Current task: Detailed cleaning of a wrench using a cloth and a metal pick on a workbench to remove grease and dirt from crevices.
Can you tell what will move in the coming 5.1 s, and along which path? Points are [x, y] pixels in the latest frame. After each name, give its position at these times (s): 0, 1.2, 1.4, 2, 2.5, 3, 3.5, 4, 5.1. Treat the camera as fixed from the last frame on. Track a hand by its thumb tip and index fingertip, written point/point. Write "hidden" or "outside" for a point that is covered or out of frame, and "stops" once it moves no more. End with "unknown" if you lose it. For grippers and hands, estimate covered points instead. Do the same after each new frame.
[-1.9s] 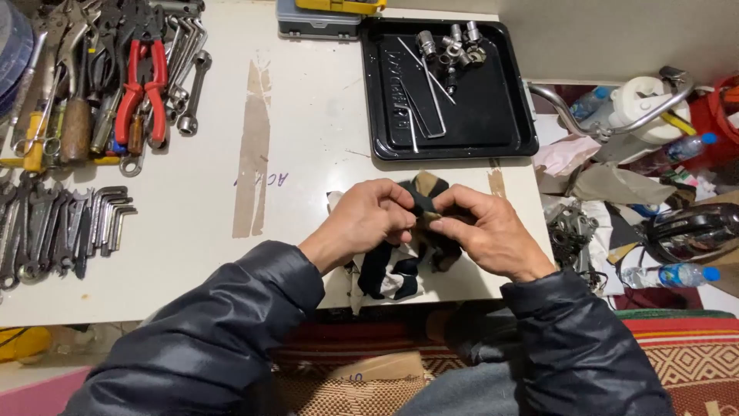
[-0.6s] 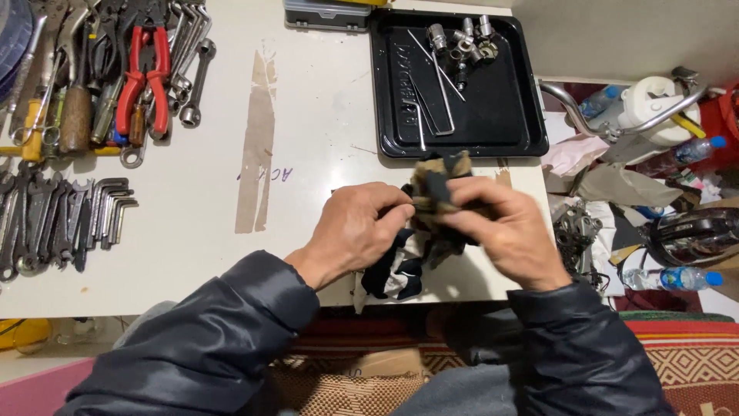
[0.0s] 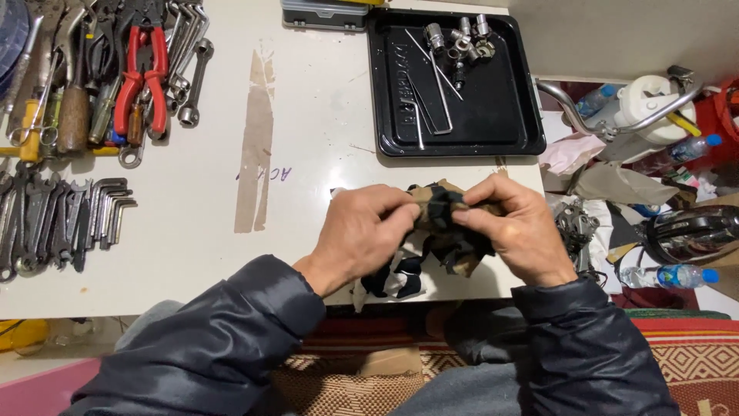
black and tan camouflage cloth: [448, 224] [425, 233] [429, 239] [431, 225] [445, 246] [430, 209] [435, 228] [432, 232] [425, 230]
left hand: [414, 206]/[422, 208] [402, 216]/[409, 217] [409, 212]/[413, 212] [399, 211]/[407, 216] [407, 217]/[414, 219] [399, 205]/[402, 206] [398, 211]/[402, 211] [402, 196]/[410, 205] [416, 220]/[428, 217]
right hand: [451, 219]/[458, 208] [423, 214]/[413, 212] [428, 207]/[420, 198] [441, 206]/[437, 199] [447, 213]/[451, 204] [439, 208]/[436, 201] [445, 203]/[439, 195] [443, 206]/[440, 197] [433, 205]/[431, 197]

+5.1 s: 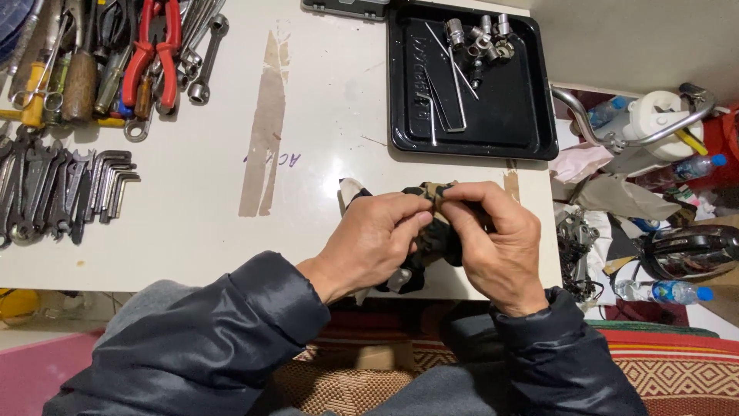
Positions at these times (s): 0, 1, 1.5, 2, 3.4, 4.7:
black and tan camouflage cloth: [436, 226] [448, 216] [450, 222] [446, 236] [449, 218] [433, 240]
small thin hex key: hidden [444, 206] [440, 206] [444, 221] [428, 193] [428, 192]
left hand: [427, 215]/[440, 213] [432, 219]/[434, 211] [430, 219]/[435, 210] [433, 227]/[441, 220] [419, 207]/[424, 202] [411, 209]/[421, 205]
right hand: [447, 202]/[445, 193] [464, 198]/[471, 187] [473, 189]/[476, 179] [468, 191]/[470, 182] [480, 188]/[486, 177] [437, 207]/[447, 196]

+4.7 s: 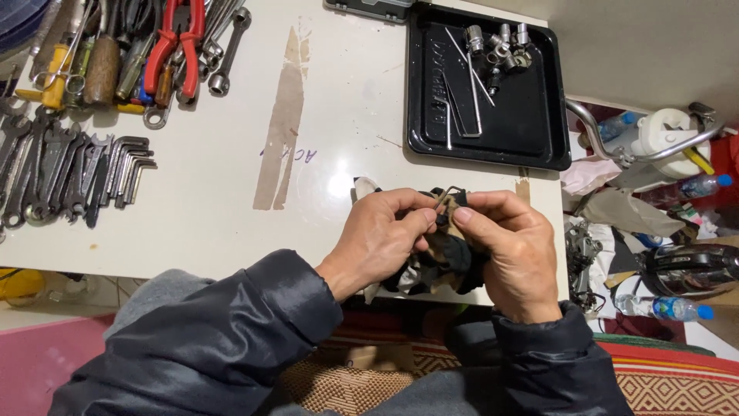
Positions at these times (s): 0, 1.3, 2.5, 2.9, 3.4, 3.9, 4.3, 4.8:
black and tan camouflage cloth: [450, 243] [450, 242] [452, 248] [450, 246] [464, 226] [447, 240] [456, 222] [454, 239]
small thin hex key: [447, 195] [443, 217] hidden hidden [449, 208] [440, 221] [444, 222] [448, 222]
left hand: [429, 211]/[439, 207] [436, 227]/[448, 227] [431, 225]/[443, 234] [430, 225]/[441, 228] [433, 226]/[440, 220] [433, 231]/[440, 227] [434, 232]/[440, 226] [438, 235]/[444, 230]
right hand: [456, 210]/[466, 200] [448, 208]/[476, 191] [446, 222]/[469, 207] [443, 226]/[464, 211] [495, 202]/[506, 190] [453, 204]/[459, 203] [486, 191]/[492, 189] [465, 210]/[458, 209]

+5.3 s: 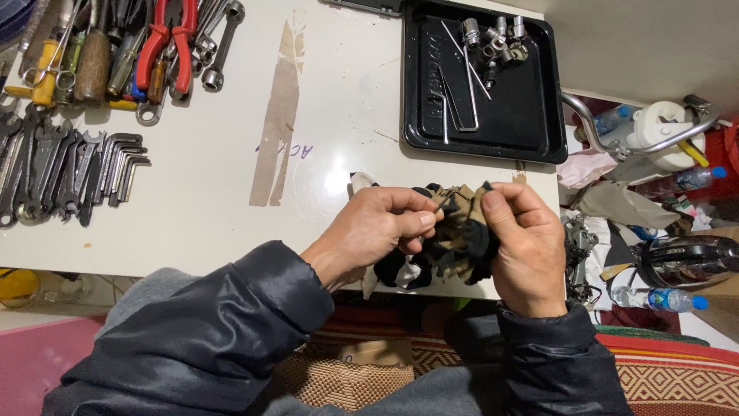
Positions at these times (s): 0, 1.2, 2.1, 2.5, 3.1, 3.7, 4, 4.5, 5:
black and tan camouflage cloth: [462, 231] [461, 220] [452, 228] [467, 220] [462, 214] [466, 220] [451, 227] [466, 222] [462, 218]
small thin hex key: [445, 202] [451, 212] [453, 217] [454, 219] [454, 213] [449, 206] [448, 215] [441, 200] [441, 196]
left hand: [433, 217]/[438, 215] [438, 222]/[447, 214] [437, 222]/[451, 216] [434, 218]/[448, 212] [446, 220]/[454, 207] [440, 217]/[447, 210] [442, 225]/[450, 221] [432, 208]/[440, 203] [433, 206]/[438, 203]
right hand: [492, 192]/[484, 192] [499, 188]/[486, 182] [473, 205]/[471, 202] [521, 189]/[508, 186] [519, 191]/[502, 187] [516, 184]/[505, 182] [467, 195]/[468, 193] [513, 190]/[510, 184] [506, 191]/[508, 180]

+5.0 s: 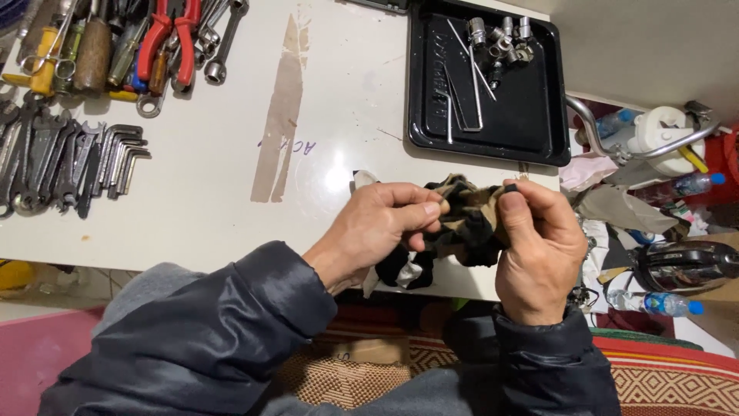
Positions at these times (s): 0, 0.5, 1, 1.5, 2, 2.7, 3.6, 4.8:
black and tan camouflage cloth: [466, 220] [459, 227] [459, 217] [453, 214] [460, 248] [461, 216] [458, 235] [452, 229]
small thin hex key: [446, 198] [458, 203] [457, 202] [452, 205] [455, 217] [447, 200] [453, 207] [448, 213]
left hand: [438, 207]/[443, 204] [440, 211]/[447, 206] [443, 214]/[449, 210] [441, 214]/[448, 210] [441, 220]/[454, 216] [427, 201]/[434, 199] [442, 222]/[448, 214] [437, 220]/[447, 218]
right hand: [512, 193]/[513, 182] [485, 197]/[487, 187] [492, 197]/[496, 183] [469, 202]/[479, 189] [483, 211]/[487, 199] [499, 200]/[508, 186] [464, 206]/[472, 186] [463, 197]/[469, 188]

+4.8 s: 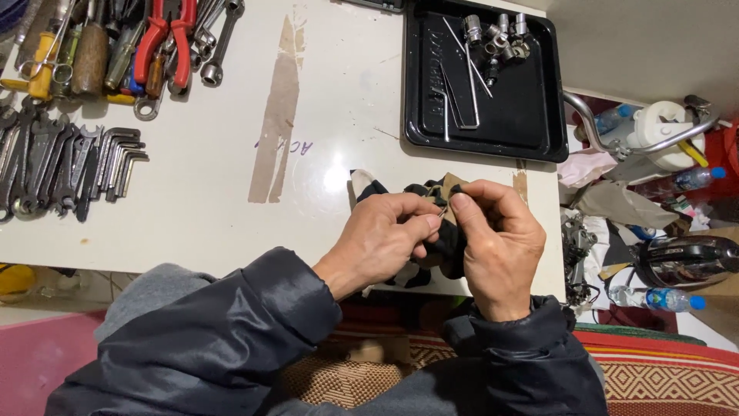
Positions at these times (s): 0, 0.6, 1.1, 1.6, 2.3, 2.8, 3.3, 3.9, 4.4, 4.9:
left hand: [433, 218]/[443, 216] [433, 214]/[441, 211] [431, 212]/[437, 205] [439, 220]/[444, 212] [439, 201]/[444, 202] [425, 188]/[430, 191] [431, 204]/[432, 217] [425, 199]/[426, 213] [417, 190]/[424, 199] [421, 192]/[420, 205]
right hand: [458, 195]/[464, 185] [460, 193]/[468, 186] [481, 189]/[489, 183] [461, 199]/[473, 188] [451, 218]/[469, 194] [439, 223]/[456, 202] [445, 216]/[457, 200] [440, 221]/[453, 204] [438, 228]/[452, 206] [438, 232]/[451, 212]

